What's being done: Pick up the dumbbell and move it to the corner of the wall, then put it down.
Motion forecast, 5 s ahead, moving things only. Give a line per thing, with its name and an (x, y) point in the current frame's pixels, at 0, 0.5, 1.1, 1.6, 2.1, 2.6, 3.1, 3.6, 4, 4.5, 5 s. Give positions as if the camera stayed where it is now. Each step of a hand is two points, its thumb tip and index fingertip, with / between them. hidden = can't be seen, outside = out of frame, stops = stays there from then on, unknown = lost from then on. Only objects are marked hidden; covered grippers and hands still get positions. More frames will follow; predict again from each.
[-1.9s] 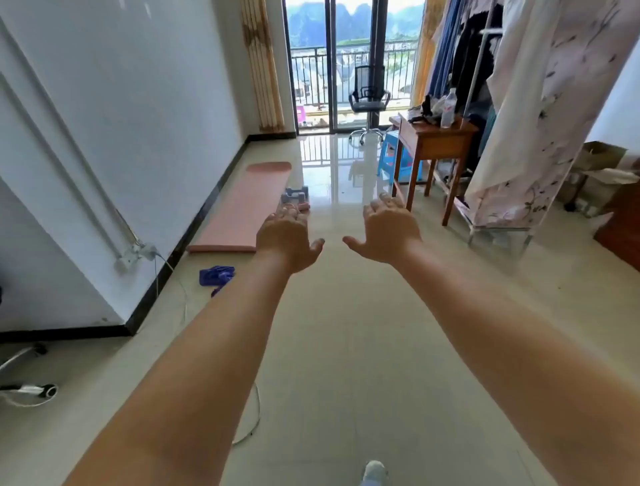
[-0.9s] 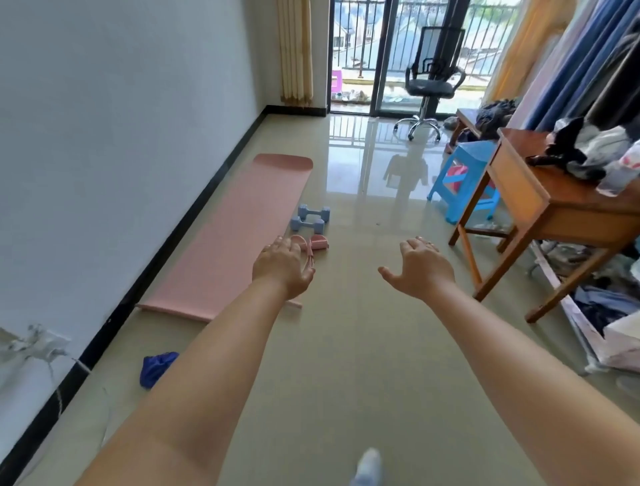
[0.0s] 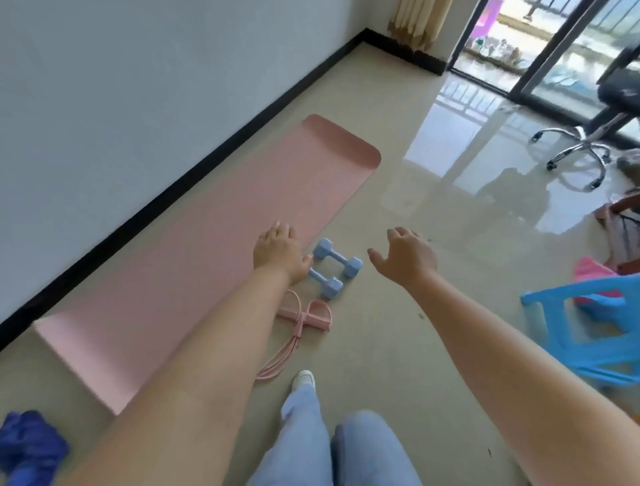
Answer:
light blue dumbbell: (318, 278) (318, 278) (316, 275) (322, 273) (360, 192) (432, 93) (444, 16) outside (434, 6) (412, 66) (409, 74)
light blue dumbbell: (338, 258) (338, 258) (335, 257) (346, 257) (402, 191) (473, 114) (486, 42) (482, 15) (462, 27) (438, 79) (430, 81)
left hand: (309, 250)/(290, 223) (316, 202)/(301, 204) (321, 273)/(313, 281) (324, 273)/(315, 276) (360, 194)/(350, 191) (431, 97)/(423, 92) (442, 21)/(436, 18) outside (432, 10)/(430, 8) (411, 69)/(412, 69) (407, 77)/(410, 77)
right hand: (372, 248)/(391, 241) (351, 190)/(357, 190) (333, 260)/(338, 256) (347, 257)/(347, 254) (400, 190)/(403, 186) (470, 110)/(475, 108) (485, 37)/(488, 36) (482, 9)/(484, 8) (463, 22)/(464, 20) (438, 75)/(439, 73) (429, 76)/(429, 75)

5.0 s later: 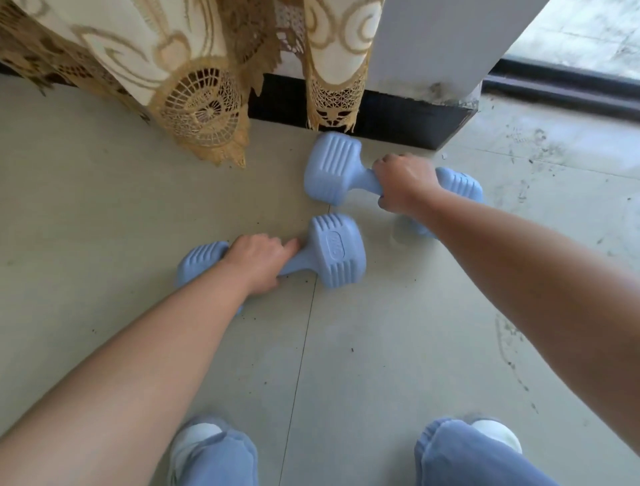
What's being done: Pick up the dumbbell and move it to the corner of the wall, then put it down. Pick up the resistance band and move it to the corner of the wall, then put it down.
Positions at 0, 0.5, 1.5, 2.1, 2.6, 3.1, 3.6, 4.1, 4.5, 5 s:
light blue dumbbell: (275, 263) (275, 260) (360, 223) (369, 221) stops
light blue dumbbell: (392, 184) (374, 155) (367, 151) stops
left hand: (273, 266)/(288, 237) (272, 262)/(285, 241) (359, 224)/(372, 209) unknown
right hand: (387, 188)/(380, 174) (367, 158)/(362, 137) (461, 214)/(444, 203) unknown

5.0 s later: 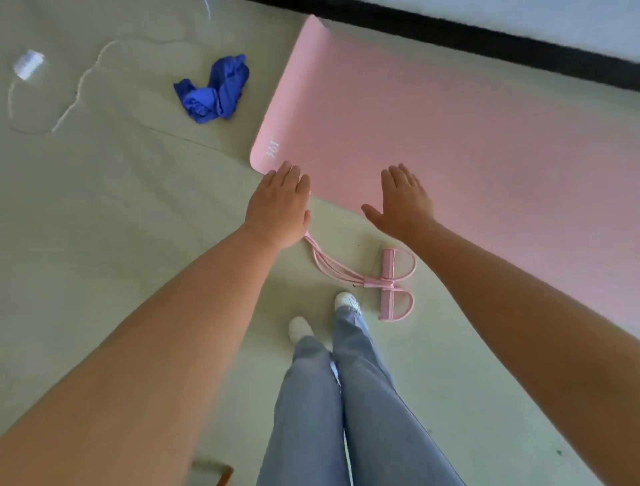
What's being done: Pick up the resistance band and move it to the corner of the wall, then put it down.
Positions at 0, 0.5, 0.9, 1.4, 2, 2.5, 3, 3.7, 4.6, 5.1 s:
pink pedal resistance band: (355, 278) (339, 265) (335, 272) (370, 256) outside hidden hidden hidden outside outside
left hand: (306, 202)/(301, 165) (305, 233)/(311, 227) (300, 232)/(298, 231) (340, 235)/(343, 233) outside unknown
right hand: (365, 203)/(386, 166) (370, 283)/(375, 270) (370, 299)/(372, 297) (390, 287)/(395, 281) outside unknown

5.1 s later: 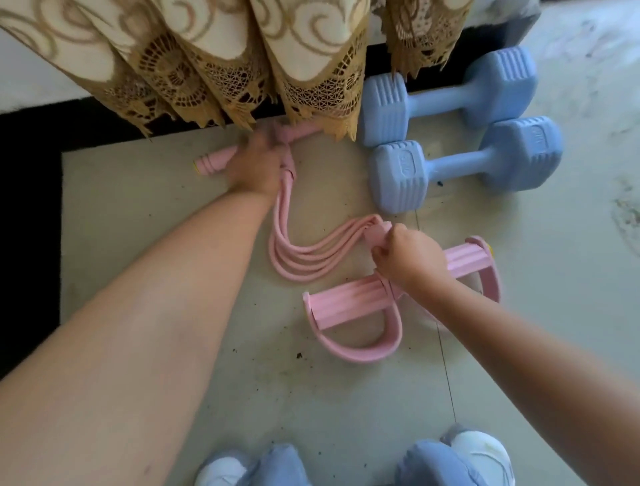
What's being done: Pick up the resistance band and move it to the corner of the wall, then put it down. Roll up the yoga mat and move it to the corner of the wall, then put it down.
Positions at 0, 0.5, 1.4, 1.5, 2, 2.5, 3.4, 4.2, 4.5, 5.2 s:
pink pedal resistance band: (322, 256) (315, 218) (248, 238) (248, 238) (248, 238) (248, 238) hidden hidden hidden hidden
left hand: (291, 150)/(280, 133) (266, 207)/(275, 182) (211, 253)/(200, 201) (144, 281)/(128, 215) unknown
right hand: (384, 239)/(390, 236) (346, 199)/(348, 185) (267, 239)/(279, 179) (202, 253)/(219, 170) unknown

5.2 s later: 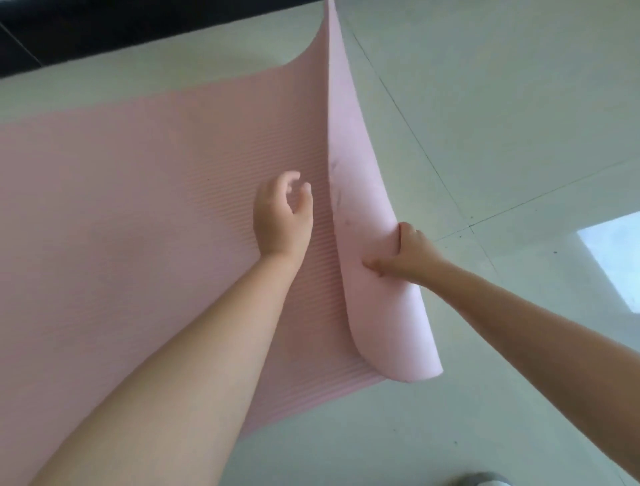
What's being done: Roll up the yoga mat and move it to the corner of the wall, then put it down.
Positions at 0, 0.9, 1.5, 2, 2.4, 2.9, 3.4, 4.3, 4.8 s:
pink yoga mat: (230, 240) (226, 252) (212, 253) (205, 253) (164, 274) (94, 278) (55, 306) outside outside
left hand: (304, 182)/(296, 177) (295, 237)/(288, 224) (266, 249)/(251, 243) (238, 269)/(225, 247) (146, 284)/(185, 248) (84, 276)/(101, 244) (90, 272)/(85, 237) outside outside
right hand: (363, 261)/(388, 237) (322, 271)/(346, 243) (289, 282)/(307, 299) (274, 286)/(301, 273) (240, 319)/(226, 291) (152, 364)/(179, 347) (119, 338)/(136, 364) outside outside/(8, 387)

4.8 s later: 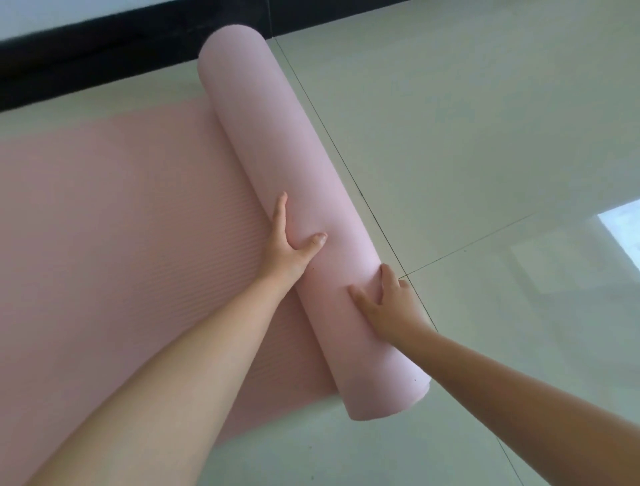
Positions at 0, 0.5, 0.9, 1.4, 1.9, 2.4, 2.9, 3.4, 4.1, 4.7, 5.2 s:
pink yoga mat: (305, 230) (287, 252) (233, 286) (147, 340) outside outside outside outside outside outside outside
left hand: (323, 233)/(281, 190) (266, 257)/(276, 205) (235, 275)/(233, 236) (156, 317)/(183, 279) (55, 330)/(68, 295) outside outside outside outside outside outside
right hand: (346, 283)/(375, 264) (350, 297)/(354, 280) (305, 338)/(307, 323) (256, 363)/(249, 366) (109, 415)/(136, 391) outside outside/(20, 422) outside outside outside outside

